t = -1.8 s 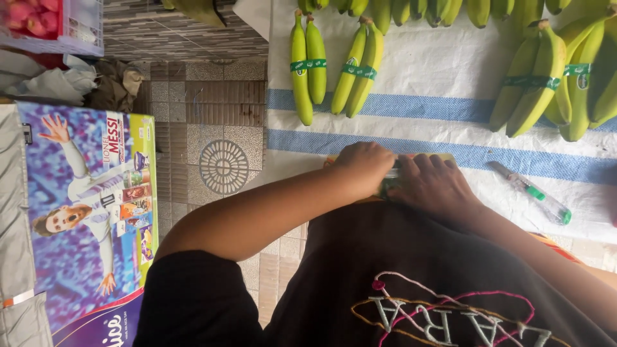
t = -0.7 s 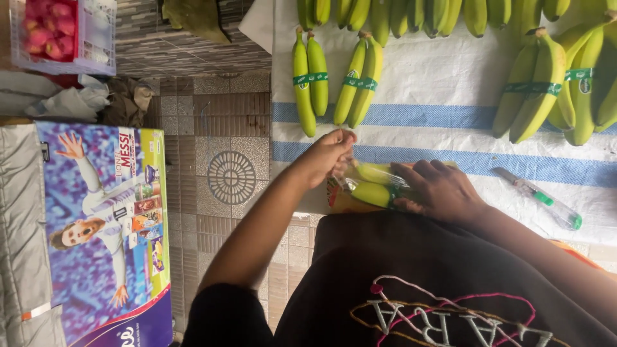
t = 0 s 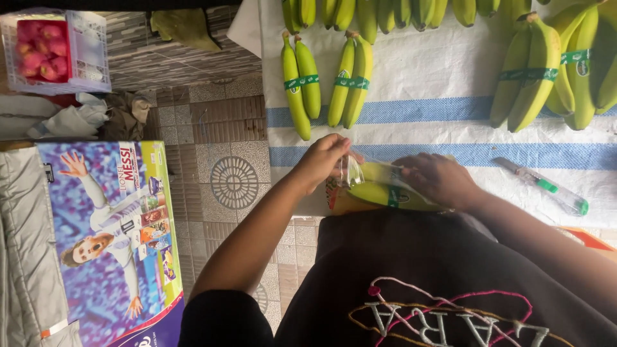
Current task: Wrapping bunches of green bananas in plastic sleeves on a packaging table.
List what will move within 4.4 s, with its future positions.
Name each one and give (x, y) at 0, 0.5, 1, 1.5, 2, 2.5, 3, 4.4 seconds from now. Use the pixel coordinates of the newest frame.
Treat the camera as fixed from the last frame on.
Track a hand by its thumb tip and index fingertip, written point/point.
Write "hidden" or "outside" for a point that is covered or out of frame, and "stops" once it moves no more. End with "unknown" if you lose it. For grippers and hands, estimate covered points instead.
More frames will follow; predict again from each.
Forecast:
banded green banana bunch: (397, 188) (402, 191) (404, 193) (395, 184) (404, 176) (410, 193) (419, 172) (406, 155)
green and clear utility knife: (545, 185) (545, 185) (545, 185) (545, 185) (545, 185) (545, 185) (545, 185) (463, 197)
left hand: (347, 140)/(349, 148) (350, 148)/(351, 157) (350, 160)/(349, 165) (353, 156)/(350, 164) (298, 148)/(300, 140) (400, 188)/(413, 173) (384, 194)/(403, 145) (374, 157)/(388, 161)
right hand: (399, 171)/(392, 163) (420, 155)/(419, 156) (408, 166)/(400, 153) (398, 215)/(401, 173) (406, 203)/(397, 173) (412, 202)/(395, 193) (506, 154)/(521, 135) (436, 198)/(437, 192)

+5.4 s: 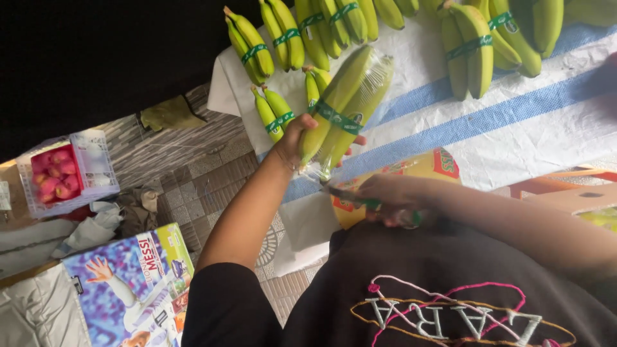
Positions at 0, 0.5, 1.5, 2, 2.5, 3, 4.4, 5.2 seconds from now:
banded green banana bunch: (345, 111) (307, 72) (371, 124) (323, 101) (299, 108) (311, 119) (366, 151) (347, 111)
green and clear utility knife: (371, 202) (426, 115) (473, 126) stops
left hand: (315, 122)/(357, 123) (271, 109)/(342, 88) (351, 141)/(372, 128) (308, 116)/(335, 88) (280, 125)/(290, 84) (291, 130)/(303, 91) (364, 164)/(366, 133) (342, 102)/(360, 105)
right hand: (357, 194)/(355, 201) (430, 116)/(426, 115) (388, 71)/(372, 80) (390, 96)/(383, 121) (360, 112)/(359, 123) (355, 131)/(359, 135) (366, 97)/(342, 107) (345, 163)/(346, 131)

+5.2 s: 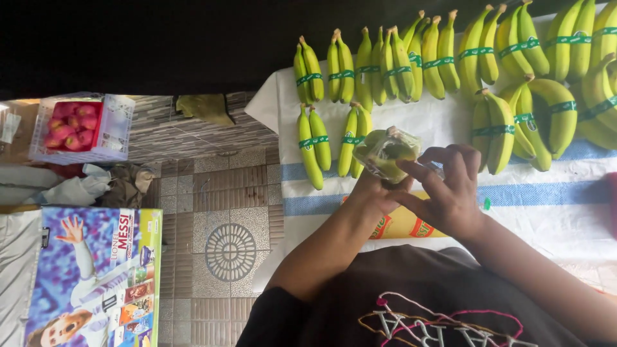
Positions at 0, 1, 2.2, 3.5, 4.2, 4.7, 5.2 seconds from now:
banded green banana bunch: (388, 154) (379, 151) (368, 147) (408, 175) (555, 328) outside hidden
left hand: (385, 146)/(401, 153) (362, 139)/(385, 150) (353, 130)/(376, 135) (412, 156)/(421, 171) (574, 303)/(559, 317) (503, 269)/(495, 254) (344, 228)/(328, 224)
right hand: (388, 192)/(400, 165) (423, 148)/(436, 136) (396, 158)/(396, 165) (412, 180)/(405, 180) (573, 339)/(591, 309) outside (596, 250)/(611, 239)

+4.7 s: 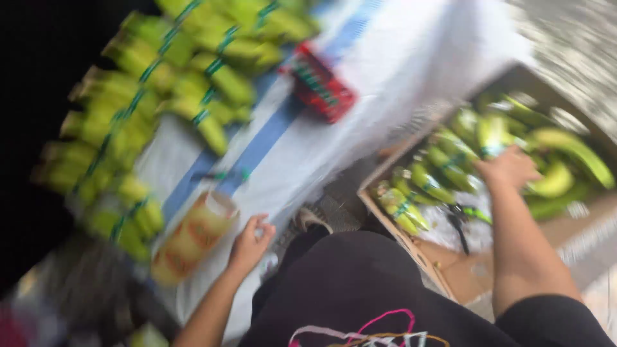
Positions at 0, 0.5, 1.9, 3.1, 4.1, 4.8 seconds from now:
banded green banana bunch: (138, 205) (138, 205) (138, 205) (144, 225) (179, 262) (178, 259)
yellow roll of plastic wrap: (196, 238) (196, 238) (190, 260) (186, 260) (165, 280) (165, 280)
left hand: (270, 232)/(267, 221) (165, 295)/(166, 295) (175, 263)/(180, 248) (191, 263)/(190, 249) (136, 249)/(142, 249) (156, 249)/(161, 248)
right hand: (466, 166)/(509, 157) (329, 152)/(322, 141) (180, 229)/(183, 228) (147, 233)/(143, 216) (167, 241)/(172, 242) (170, 213)/(178, 221)

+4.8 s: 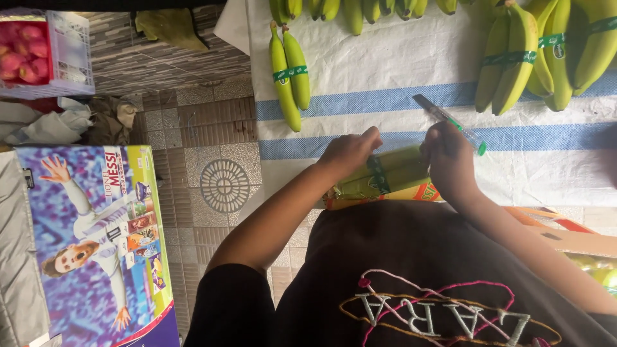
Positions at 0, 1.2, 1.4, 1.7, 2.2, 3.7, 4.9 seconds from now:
left hand: (376, 145)/(376, 147) (345, 186)/(341, 186) (329, 180)/(332, 179) (319, 144)/(325, 146) (330, 156)/(332, 159) (340, 156)/(341, 160) (335, 170)/(331, 168)
right hand: (434, 129)/(424, 140) (418, 132)/(414, 142) (421, 135)/(417, 143) (426, 135)/(422, 142) (424, 152)/(420, 158) (398, 150)/(386, 152) (380, 181)/(371, 165)

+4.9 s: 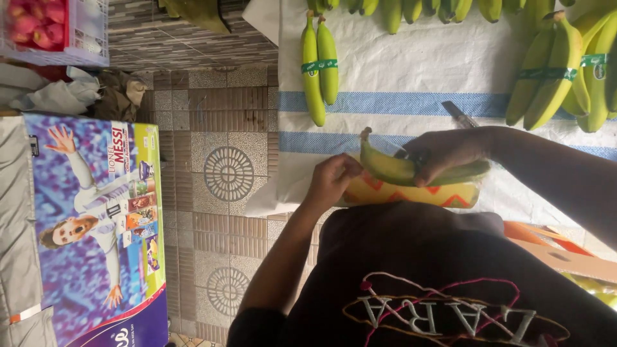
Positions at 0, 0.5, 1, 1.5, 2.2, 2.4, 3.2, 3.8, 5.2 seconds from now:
banded green banana bunch: (419, 168) (424, 167) (421, 170) (412, 141) (418, 134) (413, 125) (384, 94) outside (406, 133)
yellow roll of plastic wrap: (410, 192) (410, 192) (410, 192) (410, 192) (410, 192) (410, 192) (427, 178) (421, 181) (457, 177)
green and clear utility knife: (463, 119) (463, 119) (463, 119) (557, 129) (502, 182) (514, 180) (495, 144) stops
left hand: (362, 168)/(359, 166) (346, 140)/(326, 125) (394, 183)/(432, 135) (389, 155)/(407, 147) (391, 134)/(400, 155) (394, 132)/(400, 139) (363, 108)/(384, 110) (338, 7)/(411, 2) (395, 103)/(403, 108)
right hand: (412, 184)/(400, 167) (414, 158)/(399, 159) (437, 137)/(430, 133) (528, 151)/(534, 129) (462, 174)/(449, 160) (487, 182)/(479, 170) (400, 164)/(398, 155) (403, 149)/(398, 143) (468, 52)/(444, 63)

